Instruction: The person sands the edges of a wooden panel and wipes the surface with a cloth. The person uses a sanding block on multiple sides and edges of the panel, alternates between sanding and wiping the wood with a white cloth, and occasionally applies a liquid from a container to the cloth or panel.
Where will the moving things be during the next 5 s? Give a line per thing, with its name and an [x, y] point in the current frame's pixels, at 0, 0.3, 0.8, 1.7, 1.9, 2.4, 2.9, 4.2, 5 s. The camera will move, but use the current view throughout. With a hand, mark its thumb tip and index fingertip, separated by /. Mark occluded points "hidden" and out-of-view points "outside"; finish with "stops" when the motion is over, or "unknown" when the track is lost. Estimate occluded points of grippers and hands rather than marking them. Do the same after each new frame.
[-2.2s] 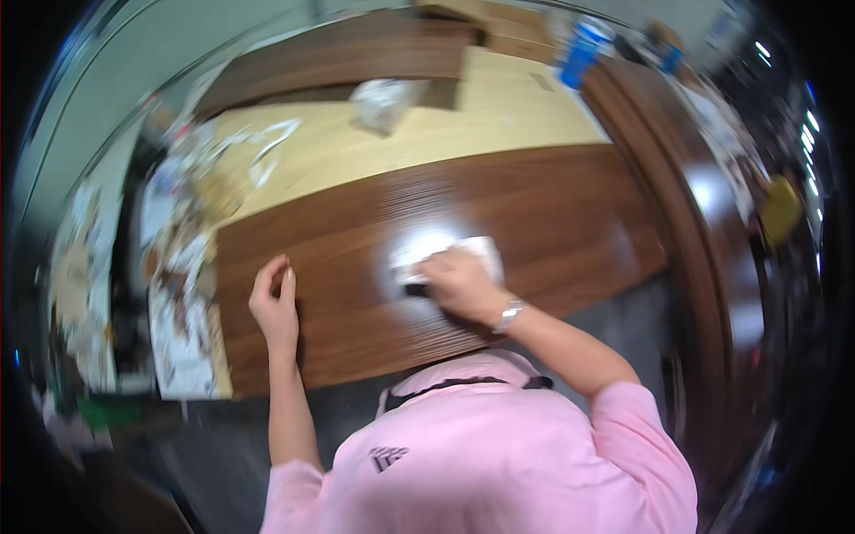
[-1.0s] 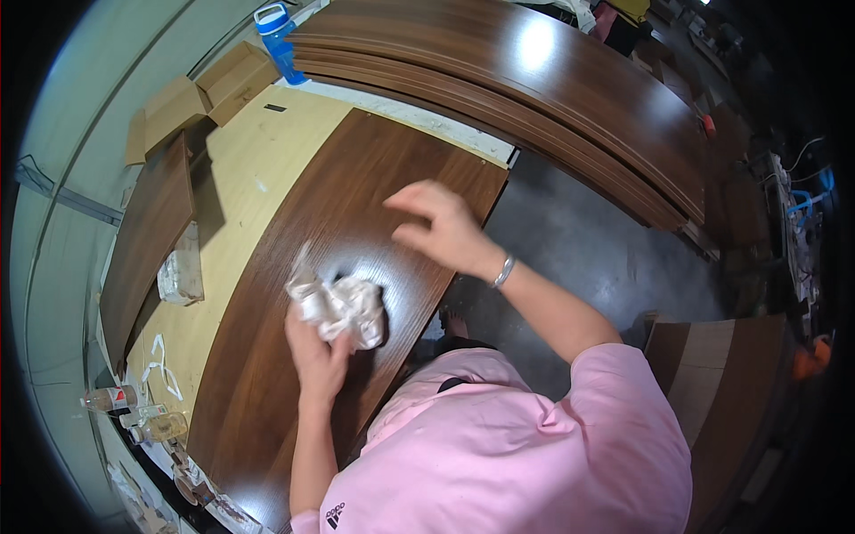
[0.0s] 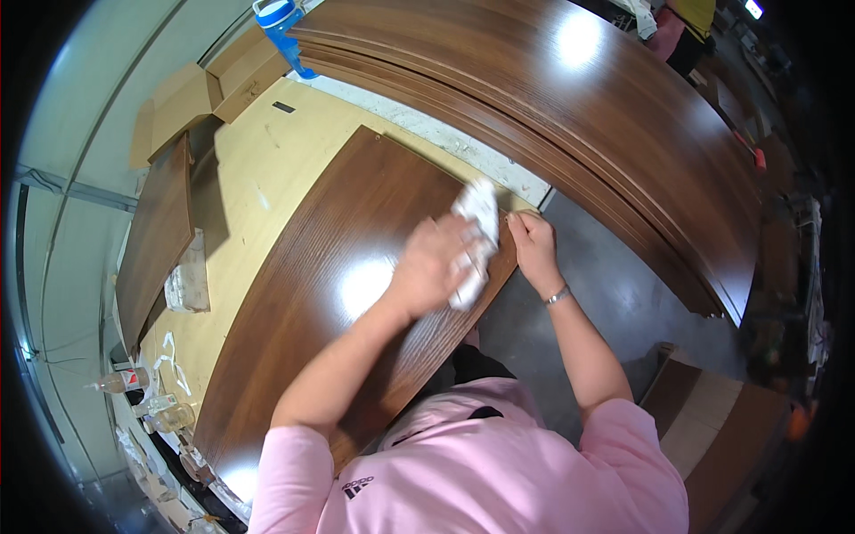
crumpled white cloth: [474, 240] [382, 162] [404, 161] [312, 166] [306, 172] [317, 164] [274, 199] [258, 301] [255, 304]
left hand: [452, 261]/[462, 230] [386, 169]/[380, 149] [416, 174]/[400, 148] [353, 154]/[341, 140] [363, 153]/[348, 147] [360, 154]/[356, 146] [304, 181]/[306, 174] [281, 303]/[270, 289] [278, 305]/[269, 290]
right hand: [509, 214]/[507, 222] [511, 222]/[507, 227] [515, 224]/[510, 227] [520, 221]/[514, 228] [519, 221]/[513, 226] [517, 223]/[512, 227] [519, 220]/[513, 225] [365, 140]/[363, 138] [364, 144]/[363, 141]

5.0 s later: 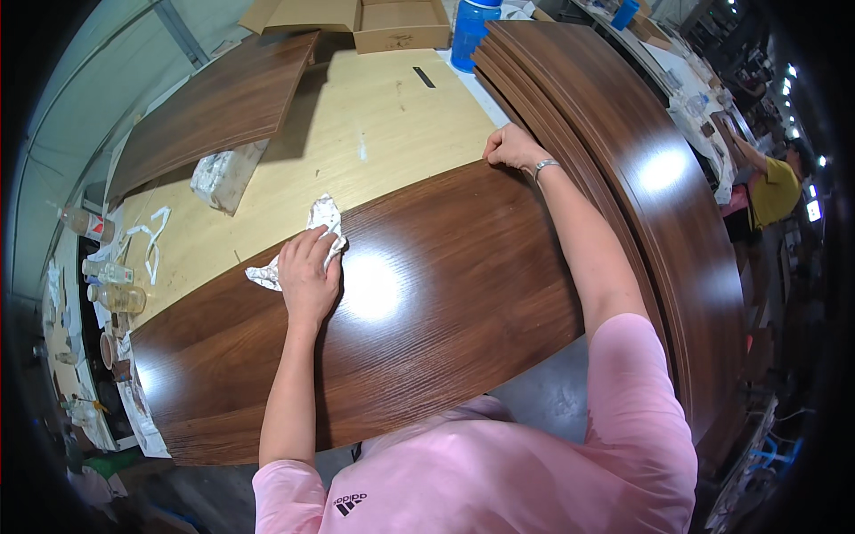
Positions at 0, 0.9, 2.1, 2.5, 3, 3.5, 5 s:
dark brown wooden panel: [377, 310] [377, 310] [377, 310] [377, 310] [377, 310] [357, 326] [325, 327]
crumpled white cloth: [309, 243] [246, 262] [174, 368] [147, 375] [160, 340] [140, 348] [80, 436]
left hand: [332, 258]/[333, 239] [264, 265]/[257, 244] [187, 358]/[173, 350] [163, 353]/[154, 352] [173, 330]/[165, 322] [148, 335]/[146, 336] [78, 418]/[81, 396]
right hand: [490, 165]/[490, 161] [492, 149]/[505, 165] [527, 144]/[548, 151] [532, 141]/[551, 152] [534, 141]/[552, 152] [528, 162]/[544, 167] [681, 113]/[668, 132]

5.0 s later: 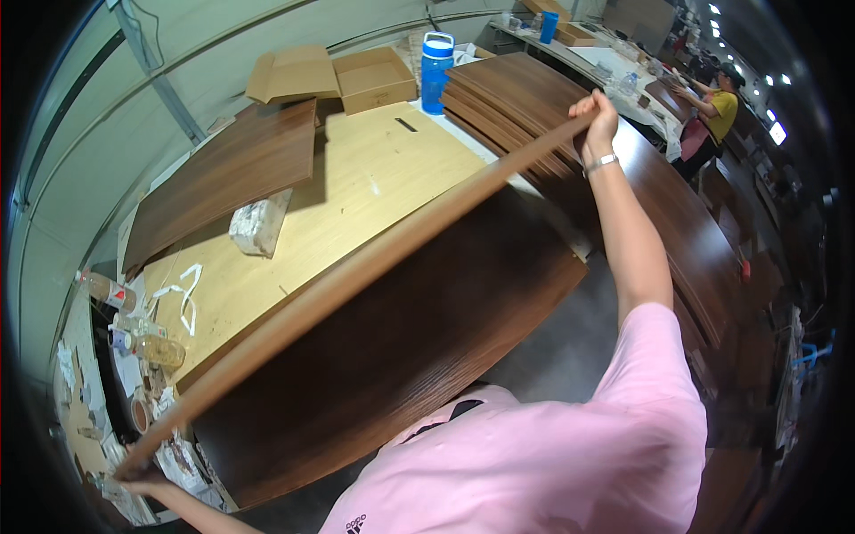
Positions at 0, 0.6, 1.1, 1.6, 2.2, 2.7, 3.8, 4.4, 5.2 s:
dark brown wooden panel: [381, 320] [413, 335] [408, 327] [394, 322] stops
crumpled white cloth: [118, 489] [175, 522] outside hidden hidden [318, 379] [291, 361] [286, 353] [280, 353]
wide gray sanding sponge: hidden hidden hidden hidden hidden hidden [183, 426] [193, 403] [185, 385]
left hand: [114, 473]/[116, 452] [209, 516]/[213, 508] [206, 533]/outside [222, 481]/[227, 489] [199, 458]/[194, 469] [268, 416]/[256, 402] [197, 436]/[175, 424] [196, 417]/[179, 396] [185, 400]/[173, 382]
right hand: [594, 91]/[589, 107] [604, 235]/[600, 227] [591, 231]/[595, 225] [543, 243]/[560, 239] [536, 242]/[546, 224] [340, 351]/[337, 316] [310, 377]/[289, 362] [301, 373]/[285, 356] [296, 370]/[279, 355]

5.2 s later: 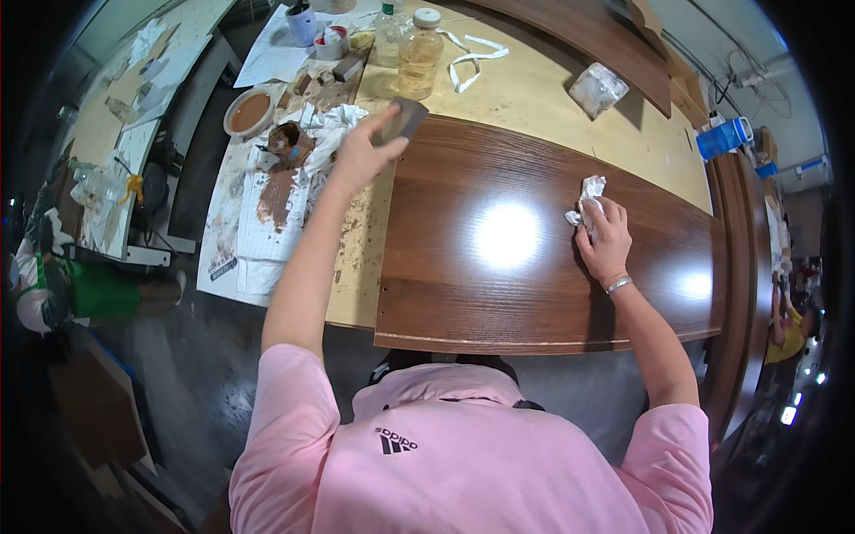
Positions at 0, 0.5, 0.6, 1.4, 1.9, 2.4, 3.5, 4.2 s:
wide gray sanding sponge: [399, 124] [331, 285] [343, 231] [354, 163] stops
small narrow brown sanding block: hidden [314, 238] [310, 231] [281, 191] [343, 191] [337, 197] [359, 200] [382, 190]
left hand: [399, 140]/[389, 109] [340, 310]/[327, 276] [353, 251]/[337, 218] [295, 219]/[287, 208] [338, 193]/[343, 187] [330, 196]/[340, 189] [349, 201]/[354, 188] [373, 194]/[381, 184]

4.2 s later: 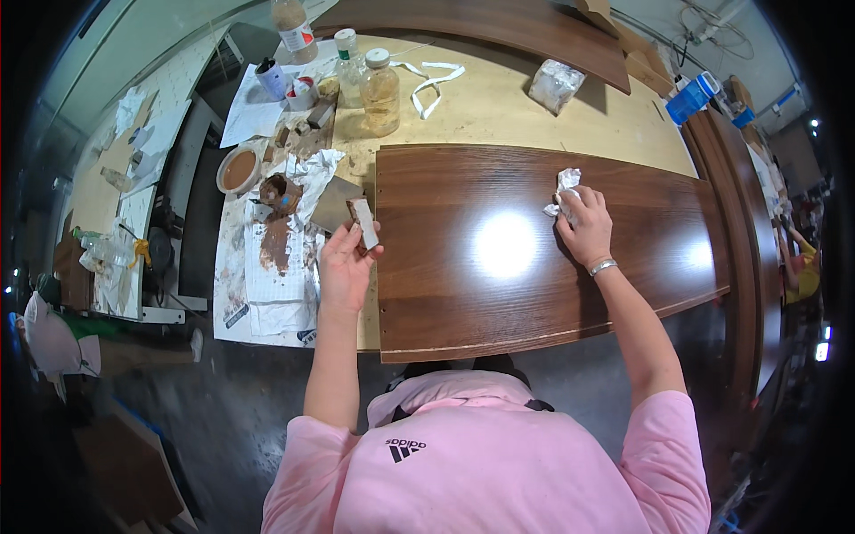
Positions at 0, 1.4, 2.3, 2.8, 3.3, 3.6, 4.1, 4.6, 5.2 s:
crumpled white cloth: [565, 194] [570, 195] [569, 196] [567, 198] [565, 191] [569, 196] [568, 192] [557, 208] [495, 268]
small narrow brown sanding block: [363, 223] [358, 159] [370, 213] [372, 187] [366, 195] [382, 294] [379, 382] [363, 259] [550, 224]
left hand: [355, 227]/[361, 217] [368, 169]/[358, 164] [368, 222]/[373, 199] [369, 194]/[375, 176] [360, 203]/[366, 182] [372, 308]/[384, 290] [367, 389]/[376, 372] [358, 274]/[359, 255] [483, 239]/[480, 225]

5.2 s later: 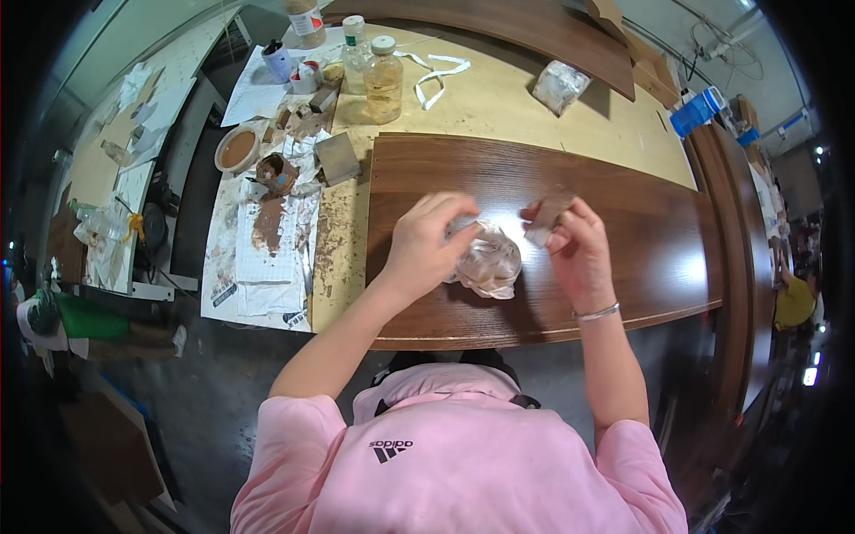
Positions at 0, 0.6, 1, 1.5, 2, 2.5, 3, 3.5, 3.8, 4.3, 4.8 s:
crumpled white cloth: [486, 260] [466, 328] [468, 333] [465, 337] [455, 337] [466, 269] [575, 234] [575, 228] stops
small narrow brown sanding block: [545, 219] [410, 126] [446, 130] [471, 136] [466, 142] [465, 142] [646, 172] [694, 189] [696, 187] [681, 185] [699, 193]
left hand: [476, 230]/[475, 217] [470, 345]/[470, 305] [475, 348]/[471, 306] [470, 352]/[471, 310] [460, 355]/[463, 313] [464, 270]/[474, 231] [574, 230]/[575, 202] stops
right hand: [559, 214]/[549, 201] [403, 132]/[416, 131] [439, 132]/[456, 133] [465, 136]/[480, 140] [463, 142]/[473, 146] [464, 143]/[474, 149] [646, 172]/[650, 174] [690, 193]/[692, 193] [695, 187]/[696, 190] [681, 185]/[681, 190] [699, 193]/[698, 192]

